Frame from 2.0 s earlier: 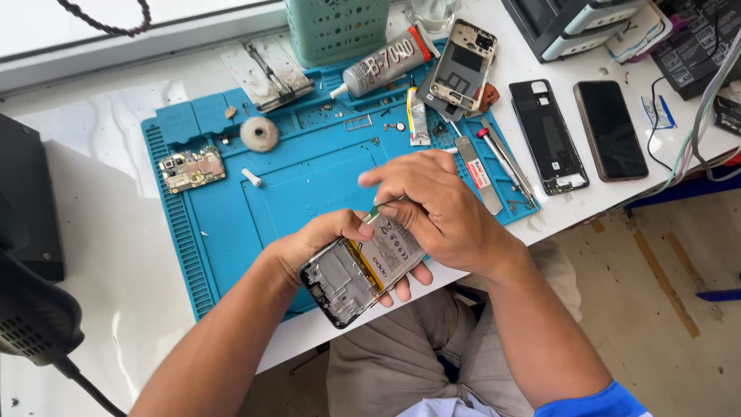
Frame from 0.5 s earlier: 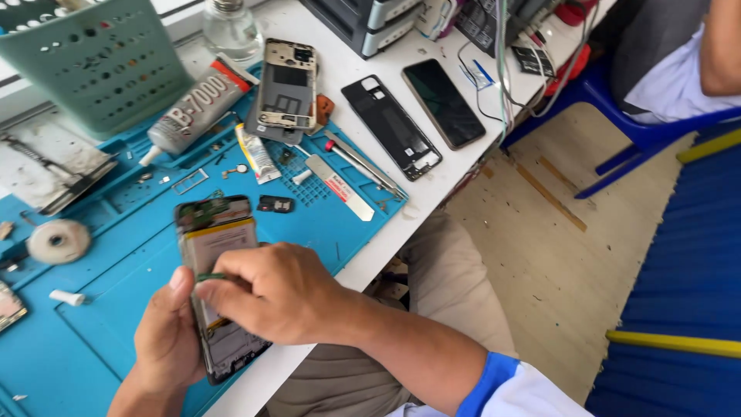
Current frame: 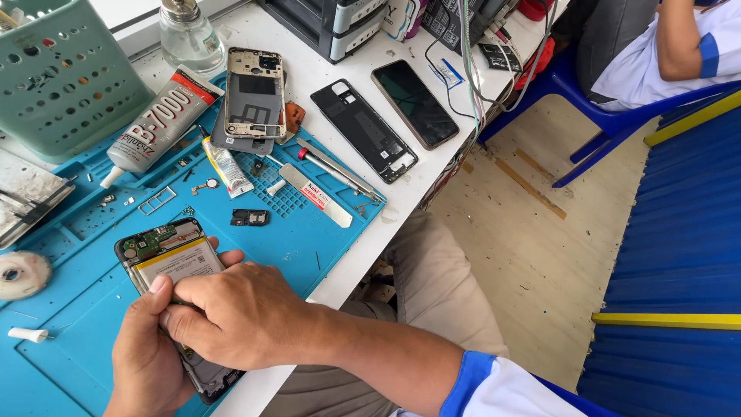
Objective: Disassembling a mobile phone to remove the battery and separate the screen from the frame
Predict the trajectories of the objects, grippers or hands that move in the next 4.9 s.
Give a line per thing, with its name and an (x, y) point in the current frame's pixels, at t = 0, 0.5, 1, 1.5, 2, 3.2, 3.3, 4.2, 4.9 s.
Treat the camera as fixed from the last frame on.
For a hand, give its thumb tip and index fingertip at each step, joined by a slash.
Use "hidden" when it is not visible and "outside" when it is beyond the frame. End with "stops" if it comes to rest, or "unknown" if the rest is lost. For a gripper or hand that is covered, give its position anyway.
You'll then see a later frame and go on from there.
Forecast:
opened black smartphone (frame and screen): (183, 303) (179, 302) (185, 310) (195, 302) (176, 295) (181, 304) (185, 304) (171, 297) (162, 295)
silver phone battery with yellow edges: (179, 272) (173, 268) (150, 292) (161, 286) (196, 267) (229, 263) (232, 264) (303, 235) (310, 238)
left hand: (162, 281)/(206, 243) (121, 275)/(183, 243) (140, 254)/(201, 250) (100, 264)/(171, 260) (106, 271)/(170, 252) (95, 267)/(198, 247) (101, 267)/(204, 246) (157, 282)/(190, 244) (215, 279)/(191, 252)
right hand: (168, 309)/(192, 318) (164, 297)/(200, 315) (172, 298)/(203, 318) (176, 286)/(207, 312) (228, 251)/(253, 270) (261, 254)/(257, 228) (263, 253)/(259, 229) (335, 225)/(330, 237) (352, 231)/(331, 240)

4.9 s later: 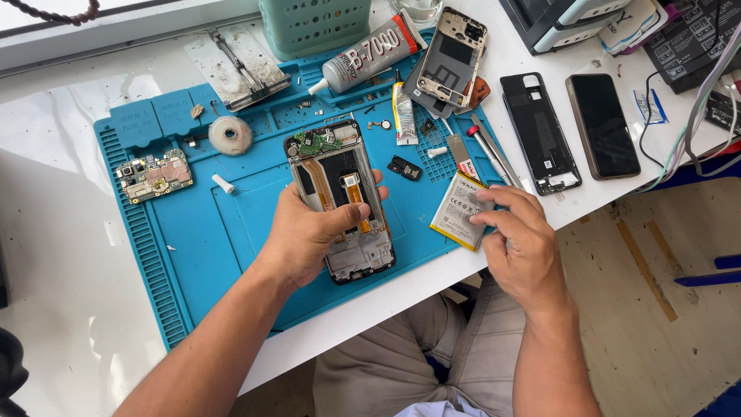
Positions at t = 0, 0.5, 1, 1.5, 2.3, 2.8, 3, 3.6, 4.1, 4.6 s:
opened black smartphone (frame and screen): (339, 202) (351, 205) (358, 206) (360, 206) (358, 214) (368, 231) (369, 240) (370, 175) (299, 185) (304, 192)
left hand: (388, 208)/(372, 176) (387, 207)/(384, 195) (382, 208)/(389, 196) (387, 211)/(385, 190) (371, 218)/(370, 196) (377, 240)/(386, 220) (382, 250)/(389, 227) (228, 149)/(346, 132) (335, 211)/(326, 135) (283, 189)/(332, 129)
right hand: (497, 223)/(474, 222) (377, 222)/(395, 198) (395, 216)/(395, 195) (395, 214)/(394, 203) (397, 222)/(384, 187) (401, 204)/(401, 189) (405, 214)/(409, 156) (420, 193)/(442, 160) (348, 251)/(381, 224) (392, 249)/(415, 221)

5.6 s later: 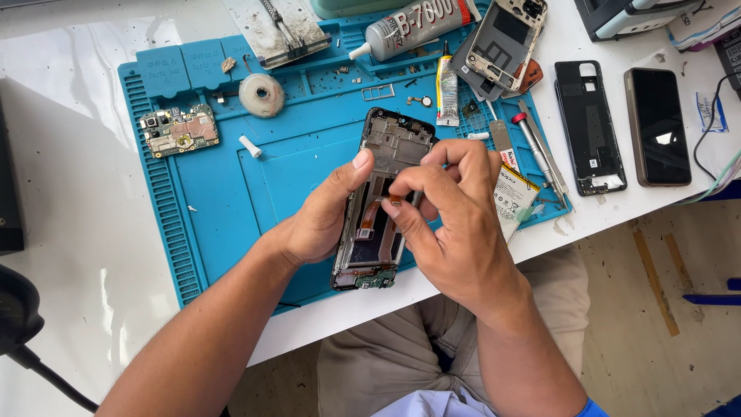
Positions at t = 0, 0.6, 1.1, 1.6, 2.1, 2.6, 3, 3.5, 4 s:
opened black smartphone (frame and screen): (382, 199) (377, 188) (367, 179) (363, 168) (386, 140) (400, 129) (401, 124) (381, 133) (369, 135)
left hand: (366, 153)/(417, 179) (336, 130)/(422, 144) (328, 127)/(403, 163) (353, 139)/(404, 158) (393, 179)/(389, 107) (397, 166)/(378, 104) (393, 166)/(375, 101) (405, 159)/(361, 121) (393, 158)/(362, 118)
right hand: (391, 201)/(393, 192) (370, 242)/(370, 212) (347, 285)/(375, 210) (364, 255)/(379, 205) (404, 225)/(402, 182) (443, 193)/(420, 162) (453, 181)/(424, 158) (428, 190)/(405, 164) (414, 194)/(393, 162)

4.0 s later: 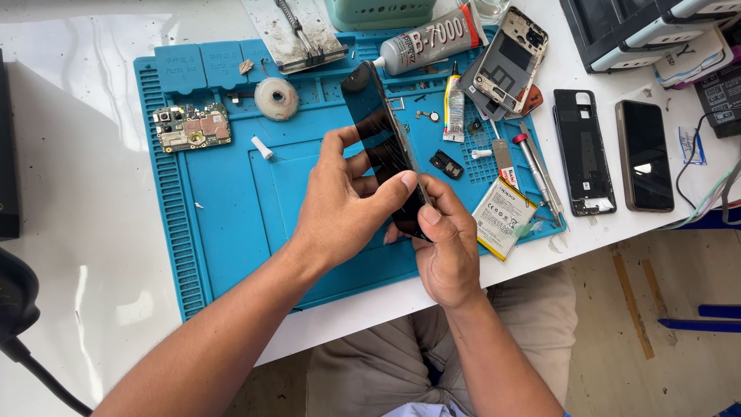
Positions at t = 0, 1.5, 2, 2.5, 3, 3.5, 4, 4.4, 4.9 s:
opened black smartphone (frame and screen): (386, 151) (402, 160) (367, 172) (365, 178) (360, 181) (364, 178) (361, 178) stops
silver phone battery with yellow edges: (502, 217) (502, 217) (502, 217) (513, 227) (547, 238) (611, 210) (594, 176) stops
left hand: (410, 174)/(379, 134) (404, 171)/(383, 125) (383, 160)/(384, 129) (371, 159)/(388, 136) (365, 154)/(388, 136) (359, 149)/(389, 143) (354, 147)/(387, 141) (347, 140)/(382, 134) (357, 142)/(383, 131)
right hand: (426, 210)/(404, 178) (425, 230)/(409, 193) (494, 268)/(524, 238) (534, 238)/(534, 236) (579, 243)/(573, 240) (653, 206)/(656, 204) (628, 159)/(626, 152) (612, 167)/(611, 154) (617, 167)/(621, 153)

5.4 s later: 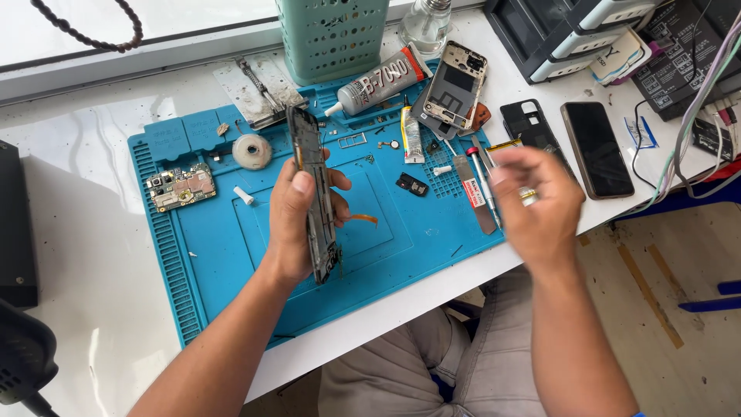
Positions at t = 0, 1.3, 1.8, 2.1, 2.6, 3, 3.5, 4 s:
opened black smartphone (frame and screen): (313, 195) (339, 219) (350, 231) (340, 222) (338, 225) stops
left hand: (305, 178)/(327, 154) (336, 189)/(376, 175) (361, 242)/(398, 198) (353, 219)/(376, 178) (354, 218)/(370, 171) (353, 219)/(369, 172) (351, 219)/(373, 179) (301, 186)/(374, 179)
right hand: (496, 170)/(500, 156) (371, 238)/(372, 219) (444, 207)/(448, 198) (442, 164)/(441, 147) (435, 153)/(439, 150) (433, 149)/(437, 149) (428, 153)/(439, 144) (450, 149)/(433, 126)

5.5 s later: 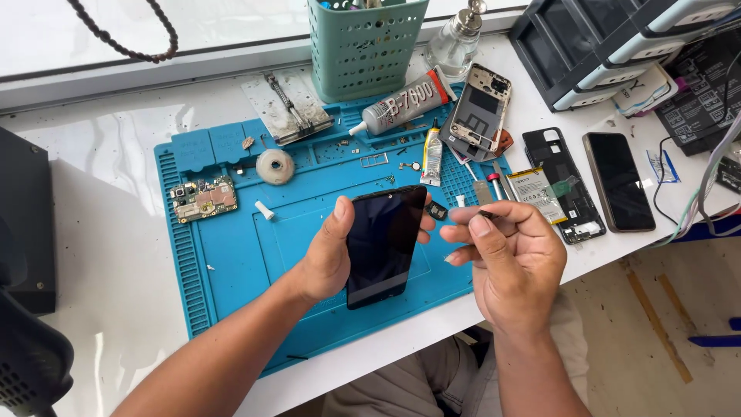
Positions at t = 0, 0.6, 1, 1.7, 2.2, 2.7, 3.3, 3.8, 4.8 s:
opened black smartphone (frame and screen): (383, 246) (388, 248) (389, 245) (385, 245) (383, 247) (380, 248) (382, 252) (382, 253) (394, 260)
thin translucent pry pick: (486, 217) (465, 229) (463, 245) (489, 236) (438, 201) (421, 203) (416, 212) (421, 216) (438, 238)
left hand: (344, 199)/(424, 204) (349, 211)/(429, 210) (352, 214)/(429, 207) (350, 215)/(431, 207) (353, 218)/(430, 233) (352, 216)/(429, 233) (355, 222)/(427, 244) (359, 226)/(429, 257) (373, 242)/(436, 271)
right hand: (479, 220)/(482, 213) (477, 230)/(483, 212) (469, 245)/(498, 204) (474, 240)/(484, 228) (450, 207)/(451, 197) (442, 202)/(434, 195) (432, 207)/(426, 202) (436, 211)/(433, 208) (458, 230)/(449, 226)

